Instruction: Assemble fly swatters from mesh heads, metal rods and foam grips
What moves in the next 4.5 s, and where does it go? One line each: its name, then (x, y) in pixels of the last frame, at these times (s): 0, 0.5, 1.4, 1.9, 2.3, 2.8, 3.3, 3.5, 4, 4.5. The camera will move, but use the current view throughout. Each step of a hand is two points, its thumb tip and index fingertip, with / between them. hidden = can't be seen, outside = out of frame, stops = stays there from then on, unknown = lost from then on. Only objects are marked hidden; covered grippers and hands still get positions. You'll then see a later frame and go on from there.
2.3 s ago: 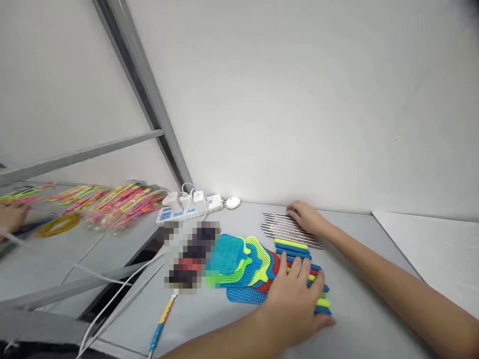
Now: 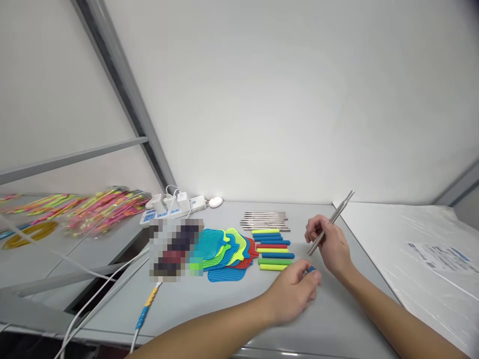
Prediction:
telescopic metal rod: (332, 221) (325, 221) (332, 228) (316, 245) (348, 251) (337, 255) (332, 256) (333, 256) (329, 271) (323, 281)
blue foam grip: (311, 269) (299, 262) (300, 268) (311, 276) (320, 283) (320, 281) (320, 282) (319, 286) (316, 298) hidden
blue mesh swatter head: (210, 243) (210, 243) (210, 243) (210, 243) (210, 243) (210, 243) (210, 243) (210, 243) (217, 247) (227, 245)
left hand: (321, 271)/(316, 282) (313, 261)/(306, 273) (315, 265)/(308, 279) (319, 270)/(331, 258) (333, 294)/(330, 286) (326, 296)/(321, 284) (324, 294)/(315, 288) (315, 295)/(308, 284) (219, 257)/(220, 237) (231, 269)/(243, 262)
right hand: (320, 218)/(310, 232) (315, 216)/(313, 236) (313, 230)/(313, 249) (299, 252)/(293, 257) (328, 239)/(319, 257) (319, 244)/(327, 270) (314, 247)/(322, 272) (317, 248)/(320, 269) (310, 272)/(315, 288) (311, 276)/(314, 282)

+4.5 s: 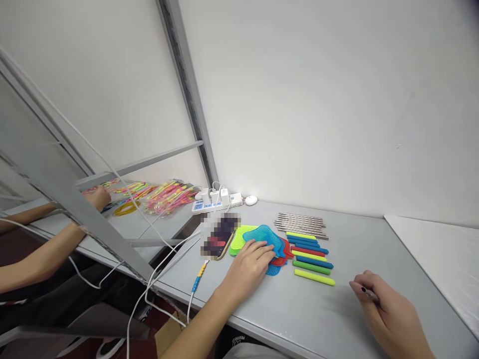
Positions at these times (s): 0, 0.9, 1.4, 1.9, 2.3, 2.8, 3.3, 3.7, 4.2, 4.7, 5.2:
telescopic metal rod: (370, 294) (341, 272) (337, 274) (342, 280) (343, 284) (348, 266) (334, 241) stops
blue mesh swatter head: (263, 238) (312, 244) (308, 250) (310, 250) (310, 252) (317, 226) (293, 217) stops
smartphone with charging cable: (219, 237) (227, 230) (218, 232) (221, 230) (224, 229) (218, 231) stops
left hand: (268, 260)/(279, 255) (233, 242)/(228, 215) (216, 247)/(208, 216) (221, 244)/(218, 217) (226, 238)/(224, 217) (308, 216)/(328, 221) (300, 221)/(312, 225) (297, 220)/(309, 227) (303, 223)/(312, 225) (310, 228)/(313, 229) (310, 228)/(313, 229)
right hand: (354, 285)/(357, 293) (346, 257)/(330, 253) (341, 259)/(326, 256) (341, 260)/(328, 255) (342, 260)/(329, 255) (354, 250)/(334, 233) (338, 243)/(333, 230) (338, 244)/(335, 245) (339, 244)/(336, 242) stops

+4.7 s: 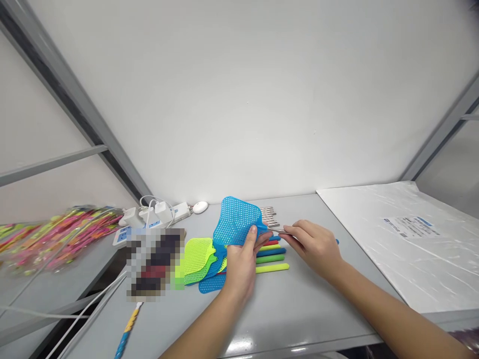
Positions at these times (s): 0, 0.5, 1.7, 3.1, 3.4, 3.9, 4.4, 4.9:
telescopic metal rod: (283, 233) (281, 234) (282, 234) (263, 242) (258, 243) (274, 247) (264, 265) (254, 270)
blue foam grip: (337, 241) (339, 242) hidden hidden hidden (343, 265) (349, 280) (332, 278)
blue mesh swatter head: (238, 223) (239, 224) (242, 225) (229, 223) (216, 224) (196, 234) (204, 260) (189, 269)
left hand: (257, 228)/(262, 228) (257, 228)/(261, 228) (263, 232)/(266, 227) (254, 234)/(267, 231) (247, 237)/(258, 234) (227, 236)/(241, 233) (228, 258)/(241, 248) (240, 267)/(255, 261)
right hand: (287, 235)/(286, 233) (287, 236)/(286, 233) (285, 239)/(285, 236) (263, 243)/(271, 262) (258, 248)/(258, 259) (274, 254)/(276, 245) (279, 269)/(272, 276) (262, 274)/(264, 282)

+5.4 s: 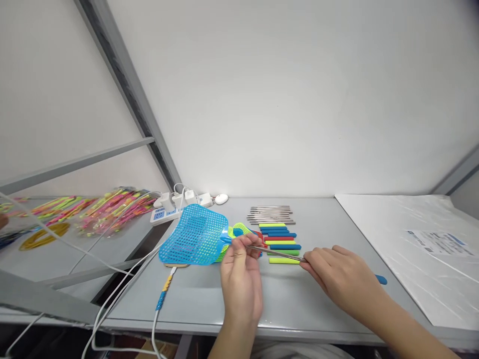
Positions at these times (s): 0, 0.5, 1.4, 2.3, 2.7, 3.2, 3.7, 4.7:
telescopic metal rod: (284, 255) (281, 244) (272, 236) (270, 237) (286, 238) (268, 237) (252, 233) (257, 231)
blue foam grip: (379, 279) (372, 262) hidden (414, 260) (454, 275) (417, 266) (409, 259) (396, 245)
blue mesh swatter head: (195, 236) (187, 226) (148, 202) (137, 212) (147, 203) (126, 201) (127, 199) (120, 217)
left hand: (234, 238)/(244, 241) (271, 238)/(287, 245) (271, 229)/(284, 235) (243, 224)/(254, 232) (232, 219)/(246, 224) (269, 228)/(281, 234) (237, 220)/(249, 227) (284, 229)/(286, 236)
right hand: (305, 263)/(314, 271) (301, 251)/(309, 258) (323, 253)/(333, 258) (329, 251)/(336, 257) (363, 256)/(372, 264) (336, 254)/(345, 260) (343, 250)/(354, 258) (344, 241)/(340, 240)

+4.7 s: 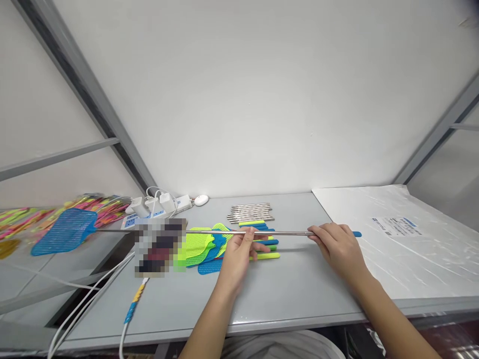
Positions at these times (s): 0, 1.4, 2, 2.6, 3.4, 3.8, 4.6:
telescopic metal rod: (232, 232) (244, 239) (250, 248) (261, 244) (277, 258) (258, 251) (278, 237)
blue foam grip: (356, 234) (353, 238) (337, 251) (347, 249) (333, 262) (317, 256) (289, 245)
blue mesh swatter head: (67, 231) (96, 242) (126, 245) (158, 243) (230, 253) (216, 248) (245, 206)
left hand: (256, 228)/(259, 235) (250, 232)/(251, 253) (283, 245)/(282, 265) (237, 233)/(241, 255) (225, 255)/(232, 248) (216, 251)/(221, 239) (263, 225)/(266, 225)
right hand: (314, 235)/(311, 234) (309, 239)/(309, 239) (288, 251)/(290, 251) (299, 248)/(300, 248) (283, 259)/(283, 256) (254, 259)/(259, 259) (283, 246)/(283, 255)

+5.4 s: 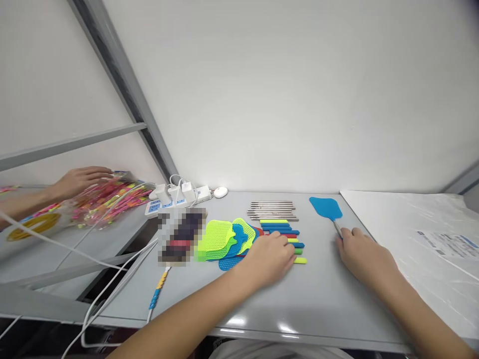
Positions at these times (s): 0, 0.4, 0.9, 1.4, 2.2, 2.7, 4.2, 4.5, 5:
yellow-green foam grip: (299, 260) (302, 265) (303, 254) (284, 249) (288, 253) (293, 254) (290, 274) (292, 273) (277, 255)
telescopic metal rod: (272, 201) (272, 201) (264, 201) (298, 185) (328, 226) (329, 228) (285, 238) (288, 242) (266, 236)
left hand: (297, 256)/(290, 261) (295, 266)/(288, 267) (310, 270)/(301, 262) (294, 254)/(290, 254) (296, 254)/(290, 262) (302, 256)/(293, 267) (296, 278)/(305, 275) (298, 277)/(306, 276) (285, 266)/(295, 264)
right hand: (338, 236)/(342, 239) (274, 198)/(275, 202) (267, 200)/(269, 203) (297, 184)/(297, 185) (331, 219)/(329, 222) (323, 226)/(318, 231) (284, 235)/(288, 261) (287, 237)/(291, 262) (275, 261)/(266, 258)

